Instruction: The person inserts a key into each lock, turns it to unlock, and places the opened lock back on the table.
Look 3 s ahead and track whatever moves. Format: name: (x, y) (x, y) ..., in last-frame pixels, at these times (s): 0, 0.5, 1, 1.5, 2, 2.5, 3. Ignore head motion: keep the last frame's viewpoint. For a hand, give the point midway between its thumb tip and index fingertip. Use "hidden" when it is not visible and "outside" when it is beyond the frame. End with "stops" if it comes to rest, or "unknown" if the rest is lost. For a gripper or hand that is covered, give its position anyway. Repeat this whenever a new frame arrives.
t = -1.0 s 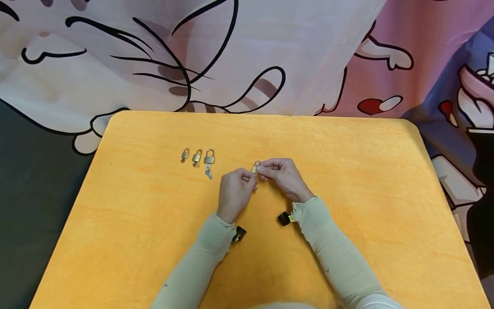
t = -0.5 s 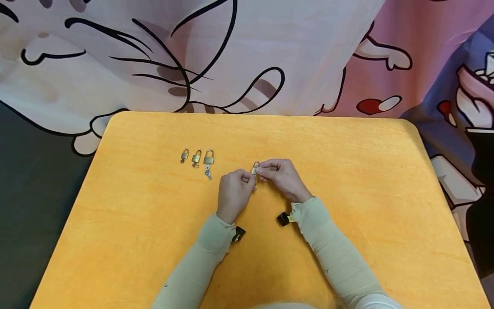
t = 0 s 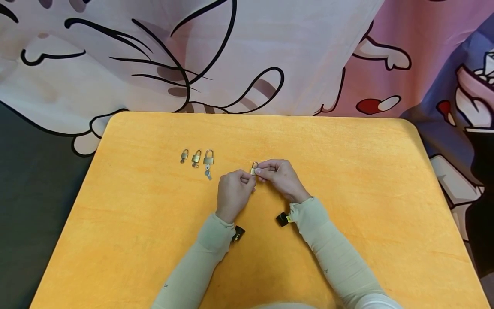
small brass padlock with key: (253, 171) (254, 170) (254, 170) (254, 170) (252, 171) (234, 164) (225, 163)
left hand: (253, 179) (253, 179) (254, 178) (254, 178) (251, 176) (222, 164) (211, 161)
right hand: (254, 170) (255, 170) (255, 169) (255, 169) (252, 170) (234, 163) (225, 162)

